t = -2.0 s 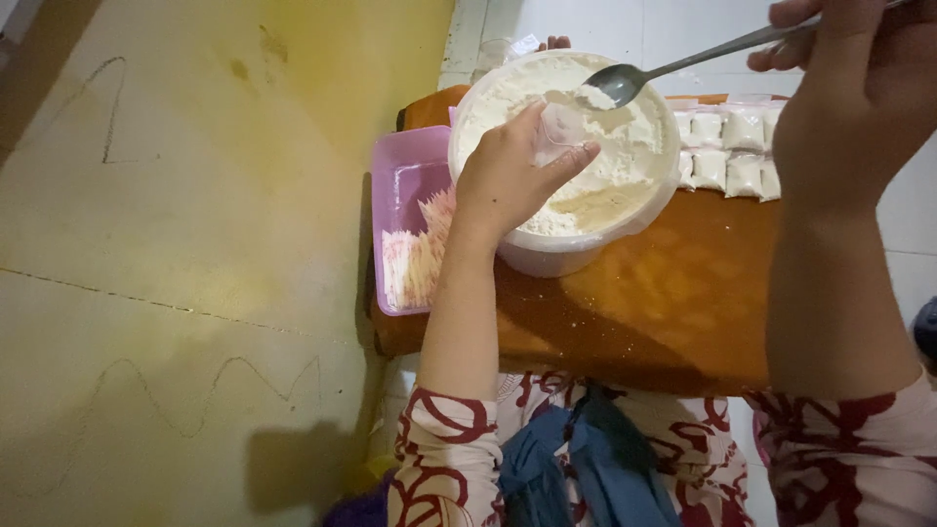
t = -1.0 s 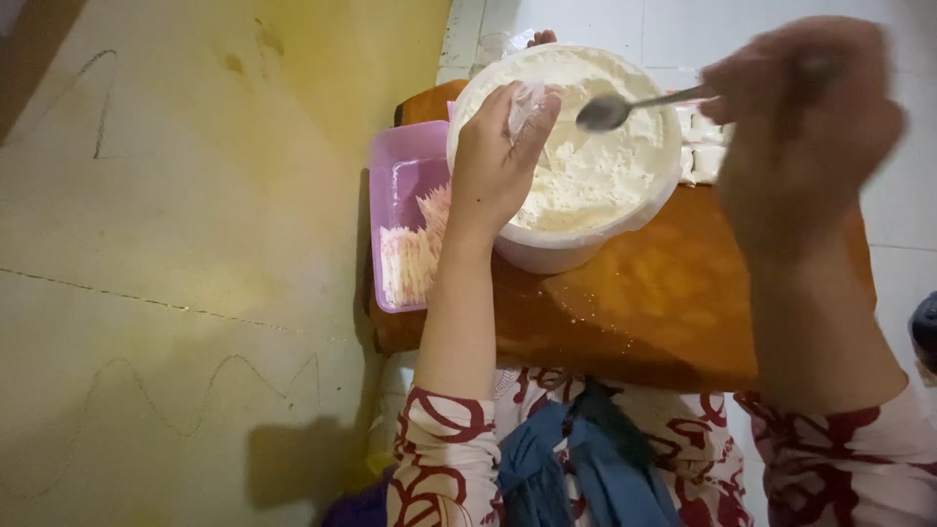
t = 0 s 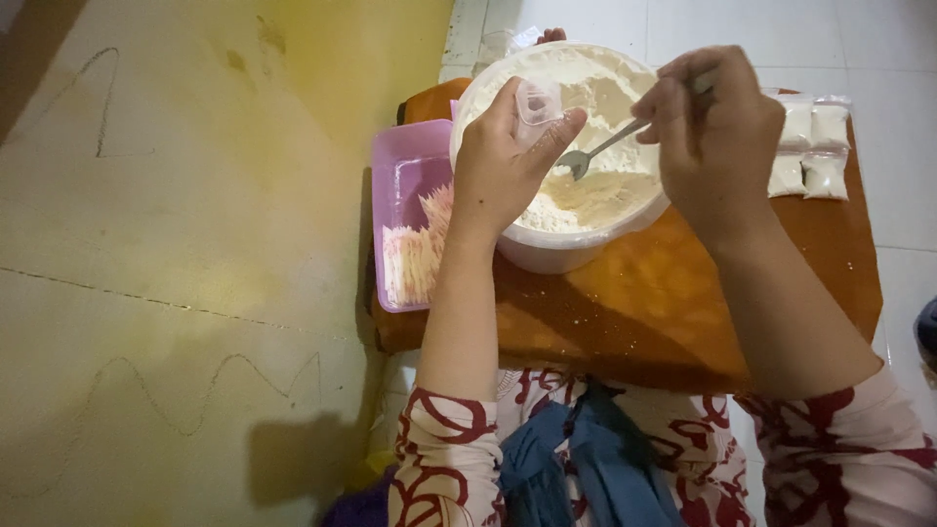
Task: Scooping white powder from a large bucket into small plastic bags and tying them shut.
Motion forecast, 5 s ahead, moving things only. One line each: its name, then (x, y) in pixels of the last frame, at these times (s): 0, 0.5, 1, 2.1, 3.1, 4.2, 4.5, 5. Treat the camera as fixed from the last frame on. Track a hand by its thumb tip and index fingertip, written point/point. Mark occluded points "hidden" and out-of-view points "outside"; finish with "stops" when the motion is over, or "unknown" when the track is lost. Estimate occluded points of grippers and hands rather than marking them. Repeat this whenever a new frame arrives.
long metal spoon: (631, 129) (723, 61) (651, 108) (612, 132) (648, 124) (634, 120) (718, 88) (658, 138)
small clear plastic bag: (537, 111) (559, 124) (556, 130) (541, 115) (543, 119) (550, 127) (538, 113) (544, 117)
left hand: (582, 115)/(552, 109) (594, 140)/(538, 99) (597, 148)/(555, 146) (585, 119)/(552, 128) (588, 124)/(550, 125) (592, 138)/(542, 107) (570, 116)/(537, 91) (586, 123)/(558, 120)
right hand: (666, 78)/(672, 73) outside (712, 58)/(731, 73) (623, 108)/(631, 105) (698, 68)/(704, 65) (685, 112)/(708, 107) (836, 51)/(842, 63) (696, 75)/(709, 80)

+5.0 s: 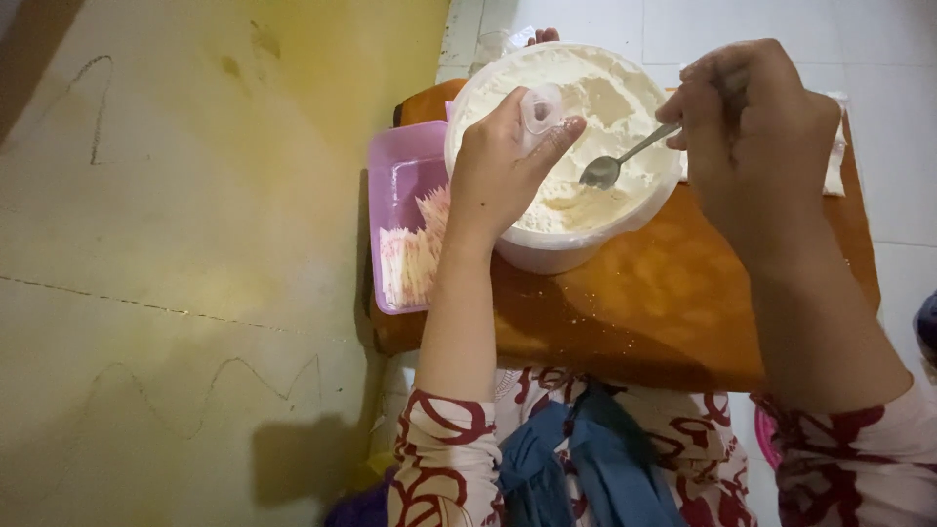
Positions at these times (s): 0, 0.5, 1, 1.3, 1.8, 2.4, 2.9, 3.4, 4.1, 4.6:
long metal spoon: (654, 136) (672, 124) (723, 57) (632, 126) (704, 109) (695, 141) (709, 123) (715, 59) (629, 122) (726, 79)
small clear plastic bag: (540, 117) (543, 120) (554, 132) (549, 136) (543, 117) (525, 115) (534, 117) (554, 131) (546, 128) (542, 119)
left hand: (582, 122)/(554, 120) (584, 127)/(551, 113) (591, 152)/(540, 112) (590, 154)/(538, 111) (578, 128)/(550, 121) (571, 125)/(513, 83) (577, 122)/(544, 113) (593, 147)/(549, 110) (591, 136)/(550, 106) (581, 128)/(552, 110)
right hand: (692, 73)/(704, 78) (733, 54)/(742, 52) outside (686, 95)/(710, 111) (810, 60)/(833, 56) (753, 67)/(769, 71) (798, 41)/(808, 37) outside/(822, 4) (691, 112)/(726, 126) (884, 37)/(875, 24)

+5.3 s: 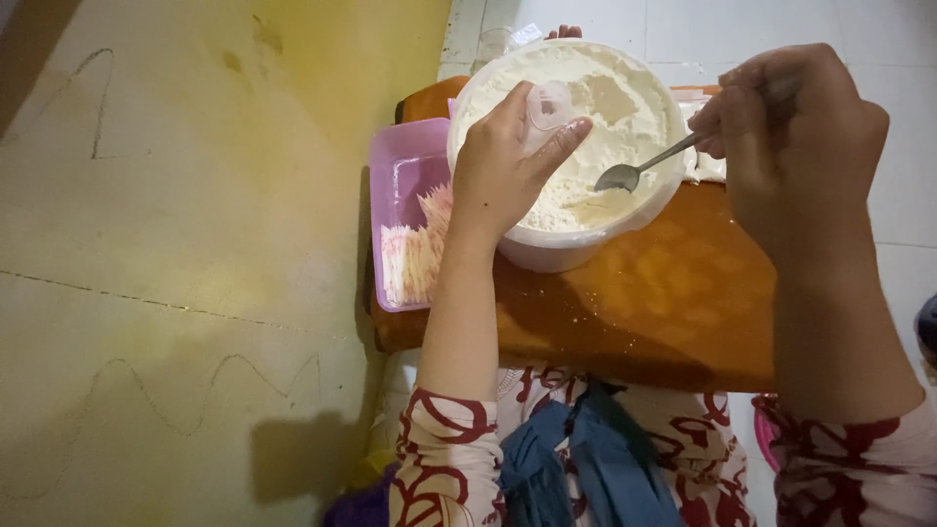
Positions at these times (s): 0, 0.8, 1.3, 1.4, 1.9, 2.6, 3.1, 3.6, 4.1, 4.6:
long metal spoon: (682, 145) (745, 62) (634, 123) (631, 126) (647, 72) (636, 78) (622, 84) stops
small clear plastic bag: (545, 114) (563, 132) (552, 121) (548, 121) (536, 105) (562, 103) (516, 114) (520, 110) (524, 123) (528, 122)
left hand: (585, 123)/(554, 116) (597, 155)/(549, 109) (592, 142)/(540, 94) (591, 132)/(547, 103) (563, 105)/(532, 87) (598, 112)/(548, 75) (569, 115)/(517, 84) (562, 113)/(518, 90) (562, 113)/(542, 116) (562, 115)/(542, 128)
right hand: (736, 79)/(749, 84) outside/(839, 12) (694, 111)/(726, 110) (691, 129)/(699, 157) (706, 33)/(708, 31) (674, 50)/(674, 49) (669, 46)/(669, 48) stops

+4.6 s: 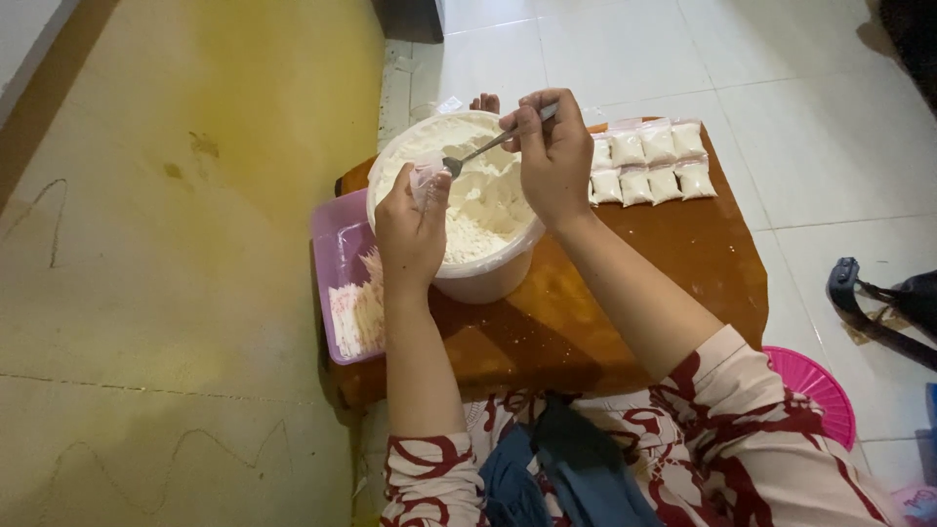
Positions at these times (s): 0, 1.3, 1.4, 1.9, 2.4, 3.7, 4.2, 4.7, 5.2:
long metal spoon: (498, 141) (499, 142) (499, 142) (500, 142) (502, 144) (500, 146) (501, 143) (504, 144) (526, 134)
left hand: (447, 174)/(441, 185) (467, 181)/(437, 203) (468, 183)/(438, 201) (467, 184)/(438, 201) (468, 185)/(435, 204) (451, 181)/(424, 174) (451, 180)/(411, 168) (453, 179)/(434, 178) (454, 184)/(438, 200)
right hand: (522, 109)/(523, 110) (524, 108)/(524, 108) (525, 108)/(523, 107) (527, 108)/(525, 109) (528, 108)/(524, 111) (532, 106)/(528, 109) (536, 106)/(531, 106) (537, 107)/(533, 107) (574, 96)/(574, 87)

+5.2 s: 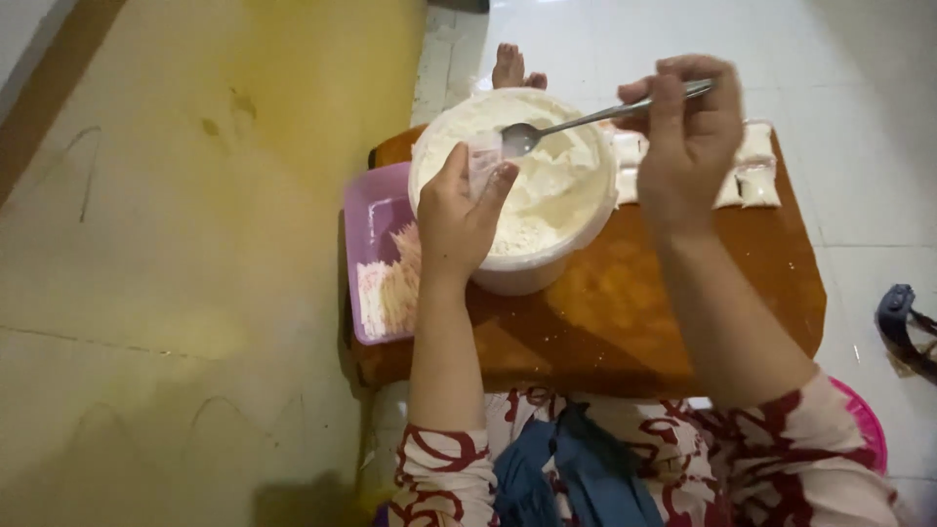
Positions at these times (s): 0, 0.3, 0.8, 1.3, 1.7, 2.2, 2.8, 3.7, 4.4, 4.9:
long metal spoon: (600, 116) (598, 164) (607, 176) (622, 166) (618, 166) (647, 132) (592, 139) (548, 168) (621, 154) (605, 171)
small clear plastic bag: (483, 161) (477, 162) (481, 163) (485, 164) (485, 165) (500, 169) (508, 178) (505, 174) stops
left hand: (514, 165)/(491, 181) (507, 164)/(483, 185) (512, 168)/(481, 186) (513, 168)/(486, 183) (515, 172)/(487, 186) (529, 178)/(496, 193) (543, 191)/(503, 200) (538, 186)/(494, 169) (538, 182)/(495, 180) (536, 179)/(493, 185)
right hand: (663, 76)/(664, 66) (644, 136)/(651, 137) (646, 139)/(654, 136) (648, 125)/(666, 119) (652, 122)/(659, 117) (718, 72)/(727, 62) (637, 87)/(662, 83) (568, 151)/(584, 161) (662, 107)/(674, 109) (621, 133)/(639, 133)

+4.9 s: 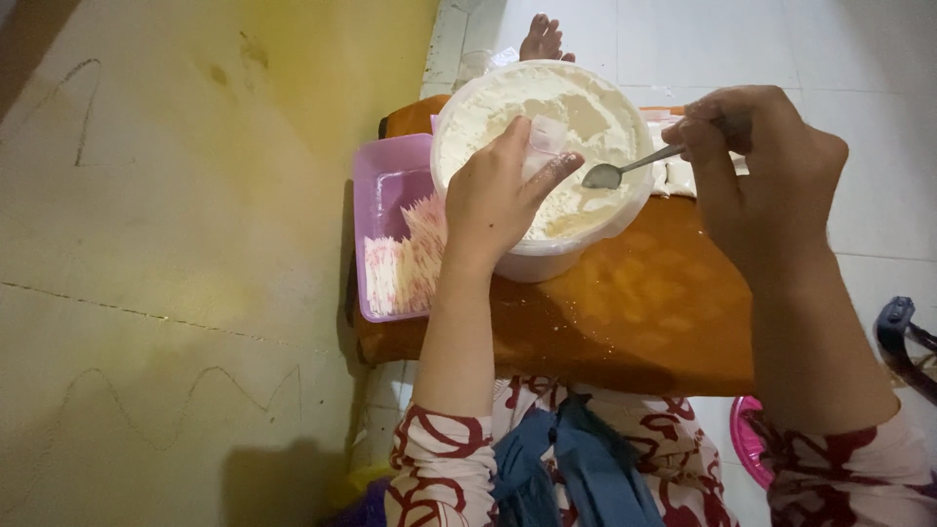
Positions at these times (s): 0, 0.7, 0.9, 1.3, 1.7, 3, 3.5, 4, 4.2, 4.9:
long metal spoon: (662, 154) (694, 132) (715, 110) (674, 101) (630, 139) (690, 122) (636, 134) (676, 117) (677, 129) (649, 164)
left hand: (581, 157)/(531, 160) (585, 168)/(534, 161) (586, 176)/(535, 172) (587, 183)/(536, 177) (583, 166)/(533, 172) (583, 169)/(536, 160) (582, 182)/(539, 173) (561, 151)/(534, 147) (547, 142)/(536, 144) (584, 163)/(532, 166)
right hand: (684, 114)/(708, 114) (761, 76)/(771, 68) (810, 44)/(826, 38) (752, 34)/(775, 30) (681, 121)/(690, 140) (764, 50)/(777, 50) (672, 89)/(700, 101) (750, 91)/(775, 104) (725, 84)/(751, 90) (675, 135)/(686, 128)

